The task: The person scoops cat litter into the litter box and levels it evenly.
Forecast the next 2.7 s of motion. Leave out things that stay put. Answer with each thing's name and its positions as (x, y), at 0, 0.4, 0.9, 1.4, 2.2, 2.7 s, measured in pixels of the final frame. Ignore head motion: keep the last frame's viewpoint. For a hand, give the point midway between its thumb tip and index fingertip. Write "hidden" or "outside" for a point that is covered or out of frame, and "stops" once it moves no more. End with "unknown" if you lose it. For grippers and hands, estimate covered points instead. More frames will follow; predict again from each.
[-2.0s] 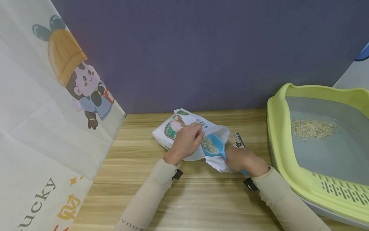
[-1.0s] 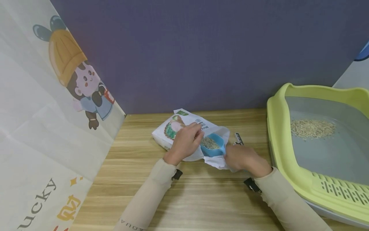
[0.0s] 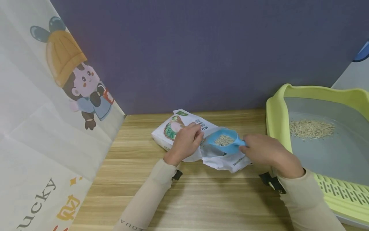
blue plastic scoop: (227, 141) (237, 139) (239, 138) (244, 135) (256, 124) (273, 114)
left hand: (202, 136) (205, 133) (203, 131) (201, 130) (191, 125) (190, 128)
right hand: (246, 152) (256, 149) (259, 148) (263, 145) (278, 136) (297, 129)

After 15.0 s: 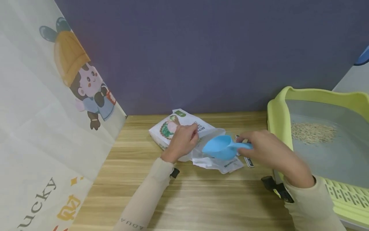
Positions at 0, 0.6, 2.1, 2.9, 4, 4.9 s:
blue plastic scoop: (223, 148) (216, 148) (207, 144) stops
right hand: (239, 148) (229, 147) (218, 144) (217, 146) (221, 150) (222, 147)

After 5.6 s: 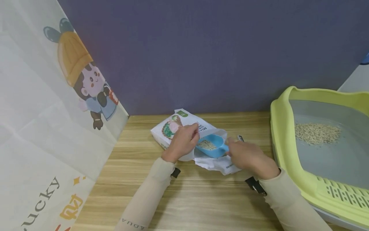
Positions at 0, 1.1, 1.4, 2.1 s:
blue plastic scoop: (214, 146) (228, 141) (237, 135) (258, 115)
right hand: (231, 149) (253, 150) (261, 142) (287, 128)

